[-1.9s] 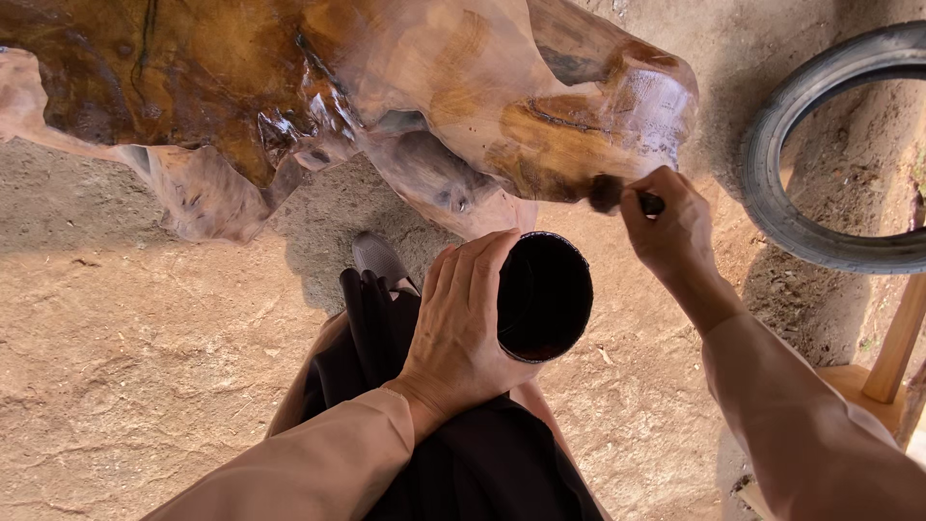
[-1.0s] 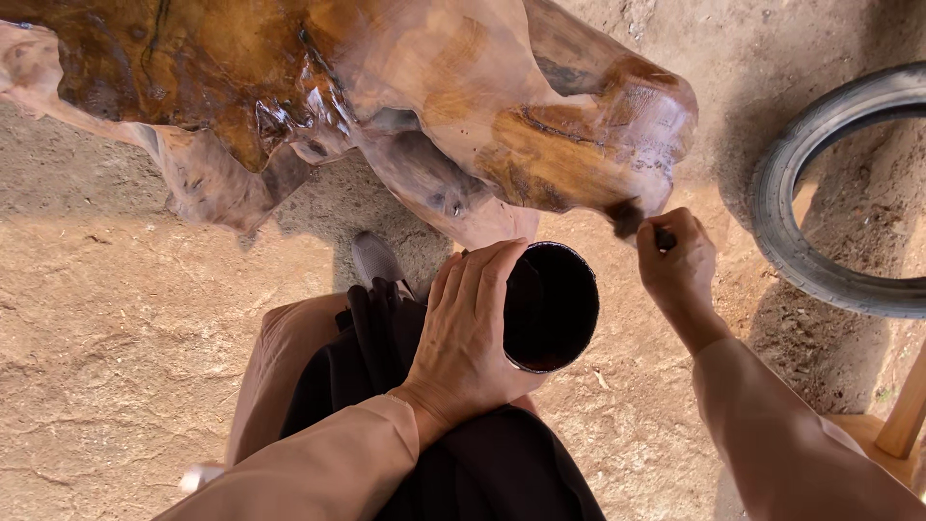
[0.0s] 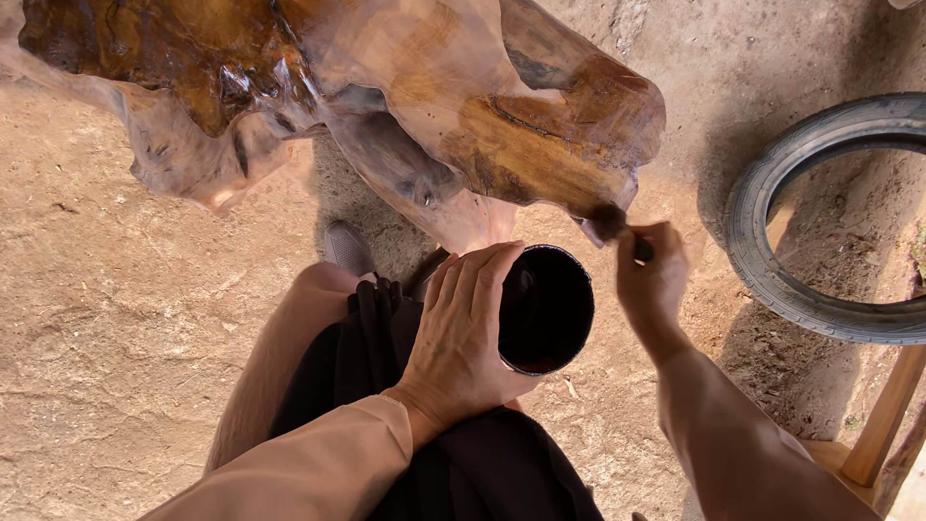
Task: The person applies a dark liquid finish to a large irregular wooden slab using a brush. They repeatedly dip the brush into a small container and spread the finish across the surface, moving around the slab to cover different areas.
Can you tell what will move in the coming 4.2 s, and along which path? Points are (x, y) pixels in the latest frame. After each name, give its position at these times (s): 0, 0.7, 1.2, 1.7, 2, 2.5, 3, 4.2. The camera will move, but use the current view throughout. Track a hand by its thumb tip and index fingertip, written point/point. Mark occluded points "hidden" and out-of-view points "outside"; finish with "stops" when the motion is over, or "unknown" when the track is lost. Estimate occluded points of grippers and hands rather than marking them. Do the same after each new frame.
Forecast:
small round container of dark finish: (540, 311) (546, 322) (545, 309) (535, 305) (521, 299) (511, 269) (500, 225) (396, 116)
dark-handled paintbrush: (624, 234) (628, 274) (623, 250) (621, 171) (471, 86) (519, 92) (625, 112) (476, 8)
left hand: (549, 357)/(515, 243) (552, 368)/(527, 252) (557, 358)/(520, 239) (548, 355)/(506, 239) (532, 345)/(481, 238) (532, 312)/(460, 213) (514, 272)/(453, 164) (432, 160)/(336, 61)
right hand: (631, 229)/(633, 235) (627, 272)/(638, 277) (634, 247)/(642, 254) (631, 164)/(641, 168) (476, 76)/(482, 86) (527, 77)/(535, 87) (638, 96)/(655, 97) outside

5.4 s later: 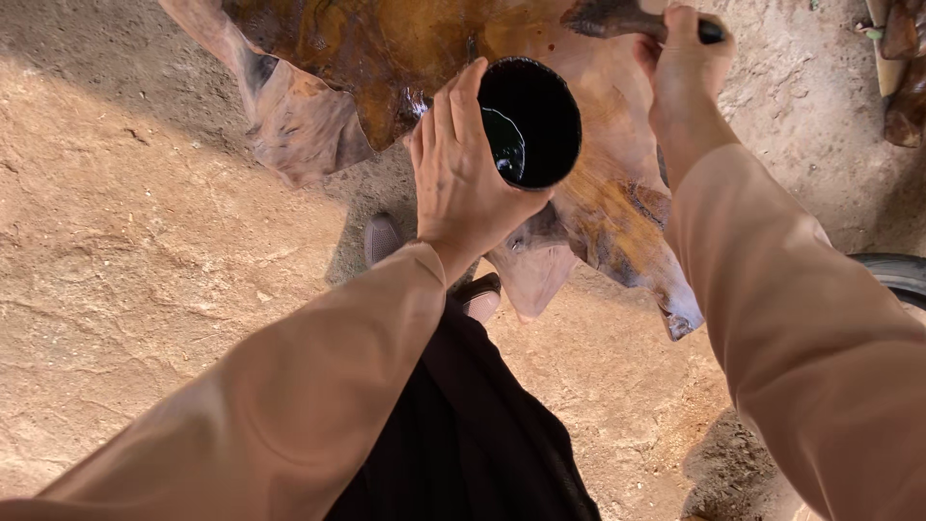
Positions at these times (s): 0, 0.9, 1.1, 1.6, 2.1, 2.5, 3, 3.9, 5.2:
small round container of dark finish: (525, 126) (543, 257) (556, 258) (547, 255) (550, 270) (567, 275) (569, 280) (567, 284) (537, 212)
dark-handled paintbrush: (642, 22) (638, 65) (687, 151) (641, 102) (563, 67) (592, 137) (579, 132) (578, 121) (530, 54)
left hand: (552, 177)/(477, 63) (549, 309)/(507, 190) (561, 310)/(519, 188) (550, 309)/(509, 189) (554, 318)/(514, 203) (574, 322)/(535, 206) (572, 328)/(537, 212) (568, 336)/(535, 217) (558, 255)/(502, 142)
right hand: (675, 17)/(684, 25) (674, 53)/(679, 62) (699, 132)/(713, 143) (667, 87)/(668, 92) (583, 56)/(580, 64) (598, 127)/(609, 134) (586, 125)/(590, 133) (578, 107)/(582, 111) (555, 38)/(551, 46)

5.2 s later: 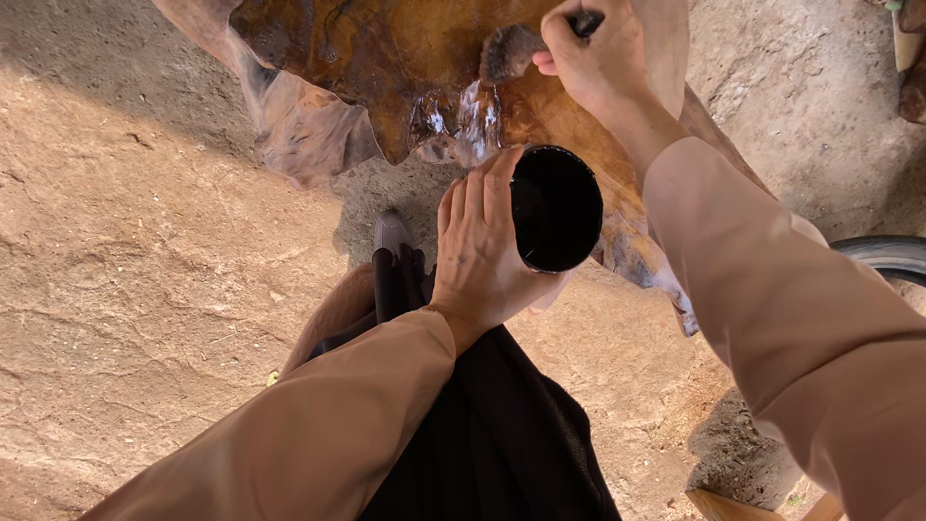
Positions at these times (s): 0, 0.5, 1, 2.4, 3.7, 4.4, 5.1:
small round container of dark finish: (551, 213) (578, 276) (577, 279) (583, 284) (610, 312) (634, 334) (637, 353)
dark-handled paintbrush: (538, 42) (526, 45) (522, 26) hidden hidden (651, 136) (753, 182)
left hand: (572, 254)/(516, 144) (582, 315)/(549, 208) (579, 320)/(549, 213) (589, 324)/(558, 217) (611, 354)/(592, 250) (623, 373)/(618, 276) (624, 390)/(632, 293)
right hand: (564, 25)/(560, 33) (542, 36)/(546, 41) (528, 14)/(536, 23) unknown

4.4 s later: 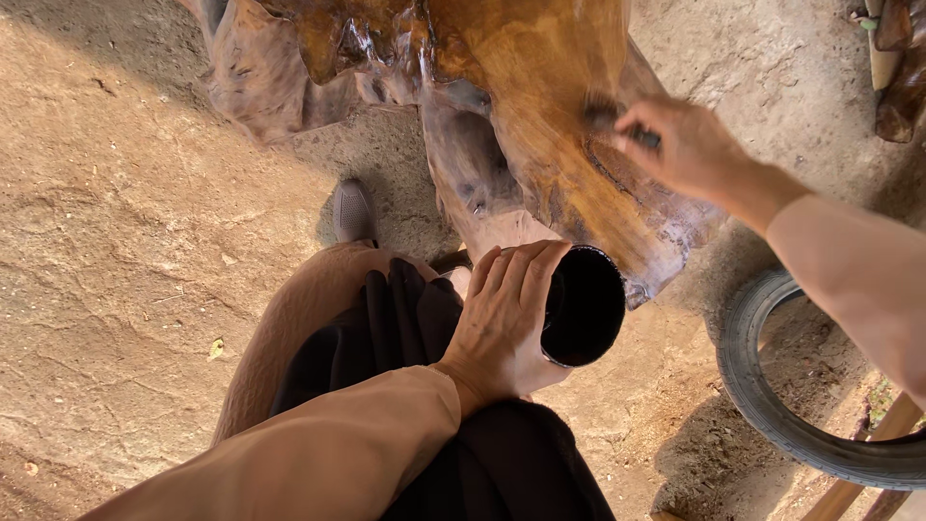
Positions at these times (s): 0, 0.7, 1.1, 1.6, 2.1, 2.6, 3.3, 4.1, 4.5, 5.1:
small round container of dark finish: (577, 307) (579, 327) (569, 338) (571, 340) (564, 313) (553, 293) (535, 274) (525, 252) (525, 249) (515, 229)
dark-handled paintbrush: (619, 124) (724, 183) (635, 135) (621, 113) (683, 124) (701, 154) (664, 46) outside outside outside
left hand: (568, 351)/(561, 241) (568, 369)/(574, 259) (554, 381)/(567, 273) (559, 383)/(568, 274) (557, 361)/(552, 246) (548, 343)/(538, 219) (543, 328)/(523, 200) (525, 310)/(505, 178) (529, 303)/(504, 173) (514, 282)/(487, 154)
right hand: (622, 140)/(625, 129) (710, 177)/(722, 172) (658, 131)/(660, 133) (637, 113)/(641, 119) (702, 121)/(707, 117) (719, 136)/(726, 145) (682, 24)/(696, 31) outside outside outside

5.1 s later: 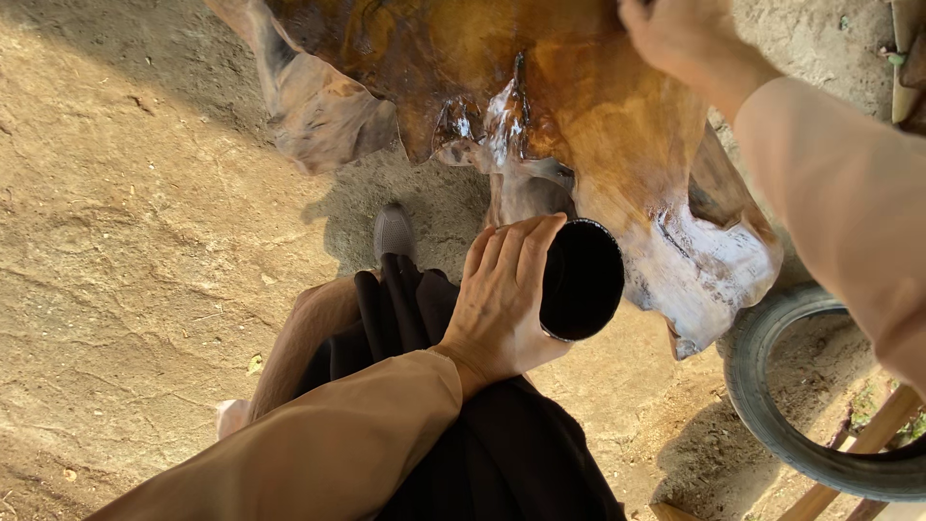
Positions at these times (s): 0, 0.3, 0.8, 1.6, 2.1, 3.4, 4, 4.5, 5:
small round container of dark finish: (576, 284) (570, 270) (578, 303) (629, 419) (566, 245) (584, 169) (578, 267) (578, 300) (590, 320)
dark-handled paintbrush: (621, 7) (649, 34) (752, 252) (665, 219) (768, 244) (743, 174) (675, 219) (633, 163) (640, 109)
left hand: (567, 328)/(556, 214) (563, 312)/(554, 200) (565, 342)/(571, 236) (617, 450)/(625, 368) (579, 282)/(541, 205) (610, 202)/(551, 113) (598, 300)/(540, 217) (585, 340)/(548, 247) (596, 362)/(566, 264)
right hand: outside/(646, 1) (681, 16)/(687, 30) (759, 239)/(761, 246) (676, 216)/(673, 219) (858, 226)/(810, 231) (790, 187)/(778, 191) (693, 212)/(685, 213) (657, 161)/(651, 165) (665, 108)/(663, 112)

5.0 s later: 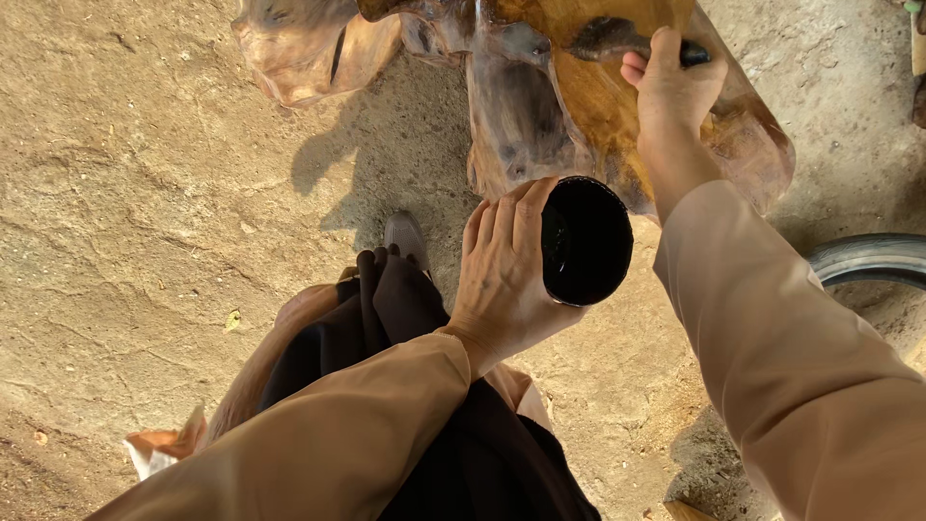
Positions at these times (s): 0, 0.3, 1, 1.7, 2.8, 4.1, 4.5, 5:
small round container of dark finish: (580, 243) (584, 239) (596, 260) (616, 282) (535, 284) (528, 289) (484, 240) (464, 197)
dark-handled paintbrush: (637, 45) (706, 185) (721, 103) (653, 74) (625, 171) (660, 236) (634, 171) (612, 55)
left hand: (589, 298)/(550, 174) (590, 288)/(549, 169) (603, 307)/(565, 190) (616, 327)/(579, 220) (537, 330)/(507, 214) (530, 344)/(515, 212) (496, 294)/(448, 168) (492, 255)/(410, 129)
right hand: (663, 40)/(661, 48) (733, 172)/(726, 175) (743, 98)/(739, 105) (670, 66)/(677, 66) (624, 172)/(642, 169) (669, 239)/(680, 244) (635, 173)/(650, 174) (618, 69)/(636, 58)

